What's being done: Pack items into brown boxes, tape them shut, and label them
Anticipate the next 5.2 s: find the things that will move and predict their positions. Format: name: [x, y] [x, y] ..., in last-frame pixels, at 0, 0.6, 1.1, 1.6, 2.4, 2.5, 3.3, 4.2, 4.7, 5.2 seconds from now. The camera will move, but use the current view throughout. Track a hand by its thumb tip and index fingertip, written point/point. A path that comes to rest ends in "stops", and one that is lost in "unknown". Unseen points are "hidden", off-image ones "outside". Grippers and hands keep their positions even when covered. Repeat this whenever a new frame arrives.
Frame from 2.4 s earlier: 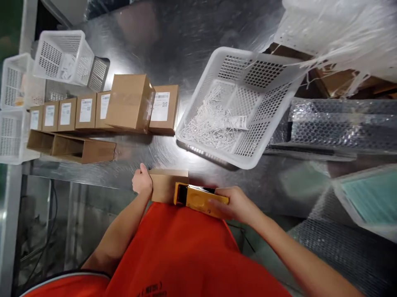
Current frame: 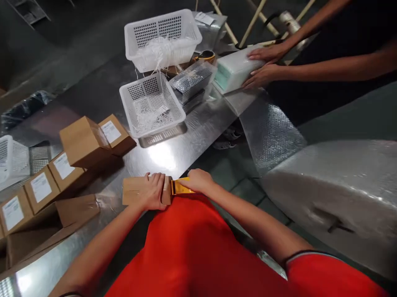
yellow tape dispenser: [184, 186] [218, 187] [181, 193] [180, 203] [171, 201] [169, 200] [168, 201] [160, 191] [154, 187] [178, 199]
closed brown cardboard box: [146, 191] [156, 186] [152, 185] [157, 185] [156, 188] [156, 188] [156, 183] [144, 177] [145, 173] [150, 181]
left hand: [166, 204]/[166, 177] [146, 209]/[166, 210] [150, 203]/[157, 193] [158, 184]/[159, 191] [138, 173]/[138, 176] [140, 174]/[140, 178] [158, 201]/[141, 185] [135, 180]/[132, 168] [152, 193]/[135, 172] [138, 190]/[124, 172]
right hand: [177, 181]/[186, 180] [221, 183]/[227, 193] [194, 197]/[196, 202] [191, 208]/[194, 215] [182, 203]/[190, 213] [178, 202]/[188, 211] [176, 200]/[185, 209] [166, 190]/[174, 200] [161, 188]/[169, 199] [182, 198]/[191, 207]

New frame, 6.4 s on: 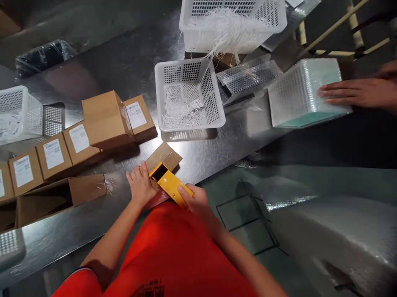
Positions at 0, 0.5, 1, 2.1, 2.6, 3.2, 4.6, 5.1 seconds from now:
yellow tape dispenser: [171, 185] [180, 197] [173, 191] [184, 190] [186, 190] [209, 174] [219, 153] [219, 153]
closed brown cardboard box: [160, 166] [161, 168] [162, 170] [159, 167] [160, 176] [157, 172] hidden [68, 131]
right hand: [182, 189]/[187, 201] [190, 198]/[194, 209] [184, 197]/[187, 209] [182, 179]/[188, 185] [180, 174]/[185, 177] [206, 173]/[214, 179] [161, 166]/[156, 160] [158, 173]/[157, 171]

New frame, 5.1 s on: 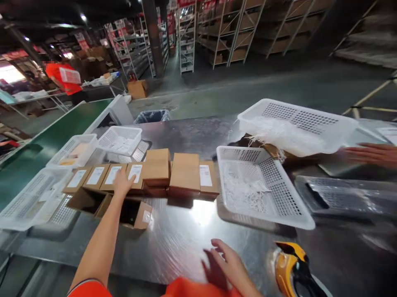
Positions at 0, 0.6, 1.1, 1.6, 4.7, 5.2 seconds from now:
open brown cardboard box: [131, 214] [148, 228] [199, 249] [196, 251] hidden [177, 263]
bubble-wrapped dark box: [347, 195] [347, 195] [347, 195] [347, 195] outside [241, 247]
black gift bag with gold logo: hidden [151, 224] [151, 224] [184, 240] [208, 219] [208, 219]
left hand: [133, 175]/[125, 169] [130, 216]/[132, 215] [176, 236]/[171, 218] [176, 233]/[165, 218] unknown
right hand: [210, 249]/[206, 243] [172, 229]/[174, 223] [190, 280]/[190, 250] [190, 275]/[194, 258] outside/[387, 244] [269, 262]/[249, 230]

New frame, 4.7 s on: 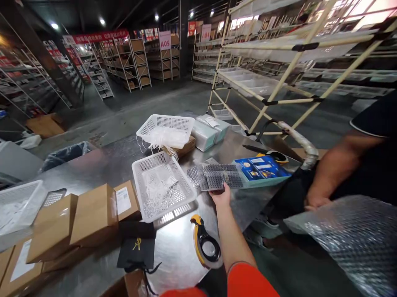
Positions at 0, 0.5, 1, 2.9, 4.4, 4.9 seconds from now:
bubble-wrapped dark box: [220, 177] [105, 282] outside outside outside outside
right hand: [224, 184]/[219, 185] [138, 264]/[138, 238] outside outside unknown

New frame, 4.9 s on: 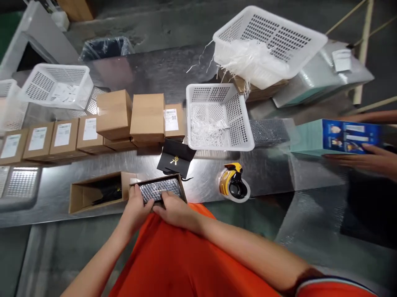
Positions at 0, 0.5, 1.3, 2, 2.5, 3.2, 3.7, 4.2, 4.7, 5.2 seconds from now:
open brown cardboard box: [158, 194] [157, 196] [155, 194] [155, 198] [155, 207] [157, 200] [159, 199] stops
bubble-wrapped dark box: [159, 191] [156, 194] [148, 195] [145, 210] stops
black gift bag with gold logo: [176, 159] [176, 159] [176, 159] [172, 159] [190, 160] [171, 168] [156, 190] [154, 190] [158, 184] [158, 182]
left hand: [149, 197]/[144, 190] [153, 197]/[141, 190] [150, 197]/[147, 187] [143, 195]/[146, 188] [181, 169]/[186, 163] [158, 199]/[155, 185] [164, 204]/[160, 199] [160, 203]/[155, 192] [162, 197]/[154, 184] [176, 194]/[174, 180]

